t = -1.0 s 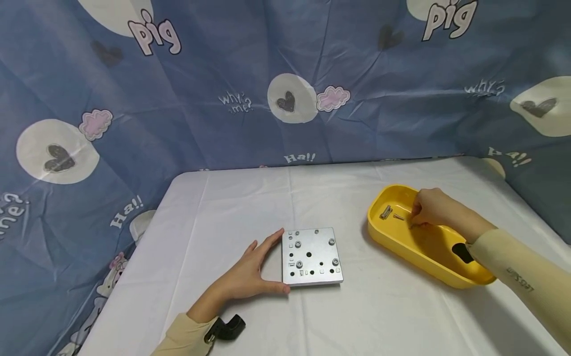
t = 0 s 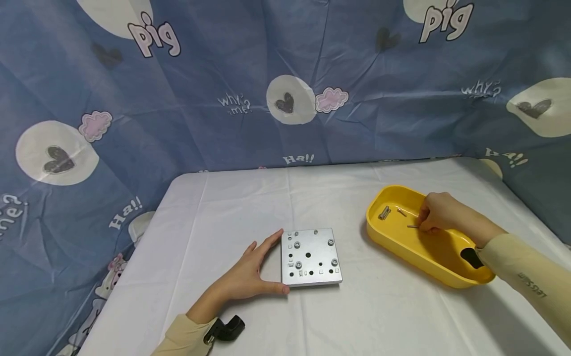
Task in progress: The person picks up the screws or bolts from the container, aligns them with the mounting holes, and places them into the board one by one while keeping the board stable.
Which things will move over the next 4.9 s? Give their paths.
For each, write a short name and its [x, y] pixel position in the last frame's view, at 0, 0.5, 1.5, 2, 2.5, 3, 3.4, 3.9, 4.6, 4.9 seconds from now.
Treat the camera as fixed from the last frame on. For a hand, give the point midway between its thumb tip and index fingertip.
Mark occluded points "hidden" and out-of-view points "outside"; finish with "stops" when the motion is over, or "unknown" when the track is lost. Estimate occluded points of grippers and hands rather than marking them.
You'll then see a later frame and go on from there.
small silver screw: [412, 226] [411, 225] [411, 226] [411, 226] [409, 223] [402, 210] [399, 211] [391, 204] [367, 201] [355, 202]
right hand: [416, 229] [416, 229] [418, 229] [416, 228] [410, 227] [401, 213] [394, 207] [387, 199] [362, 196] [349, 197]

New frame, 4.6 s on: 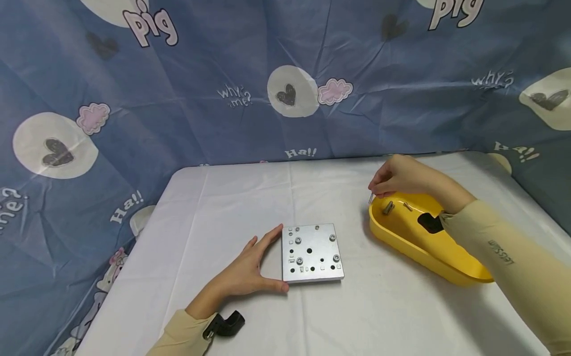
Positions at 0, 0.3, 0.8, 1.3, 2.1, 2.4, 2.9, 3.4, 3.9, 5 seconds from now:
small silver screw: [371, 197] [358, 198] [333, 205] [311, 214] [297, 221] [296, 223] [293, 226] [291, 230] stops
right hand: [365, 192] [352, 193] [328, 200] [305, 209] [292, 216] [289, 218] [287, 221] [285, 225] stops

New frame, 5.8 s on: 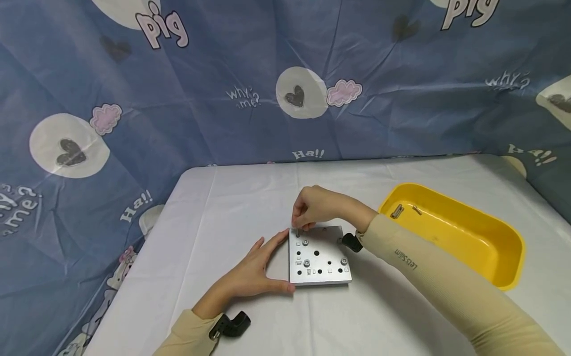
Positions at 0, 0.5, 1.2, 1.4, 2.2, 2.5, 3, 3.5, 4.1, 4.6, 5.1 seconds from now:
right hand: [289, 227] [289, 228] [290, 231] [291, 232] [291, 231] [295, 228] [311, 219] [330, 213] [349, 202] [363, 197] [379, 196]

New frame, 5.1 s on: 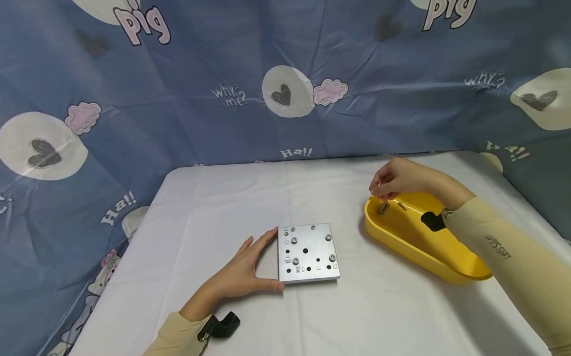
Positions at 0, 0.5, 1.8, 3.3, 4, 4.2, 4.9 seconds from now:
right hand: [366, 193] [380, 198] [398, 212] [396, 215] stops

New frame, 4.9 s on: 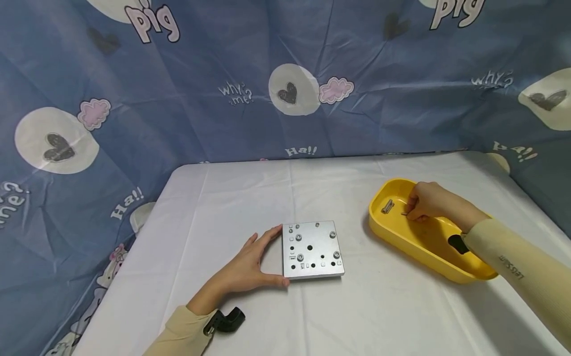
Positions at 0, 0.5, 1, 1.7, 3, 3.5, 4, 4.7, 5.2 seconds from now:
small silver screw: [404, 214] [404, 213] [398, 202] [376, 198] [325, 250] [323, 253] stops
right hand: [402, 218] [404, 217] [398, 205] [374, 199] [321, 247] [319, 251] stops

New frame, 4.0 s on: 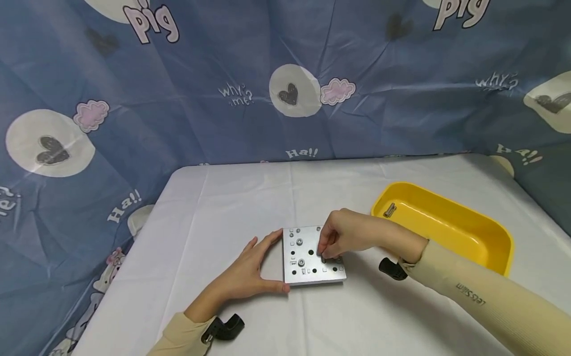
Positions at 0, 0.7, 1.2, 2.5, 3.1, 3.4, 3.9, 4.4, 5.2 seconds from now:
right hand: [317, 259] [319, 259] [321, 260] [370, 201] [388, 199] [393, 205] [391, 210] [391, 212] [396, 217]

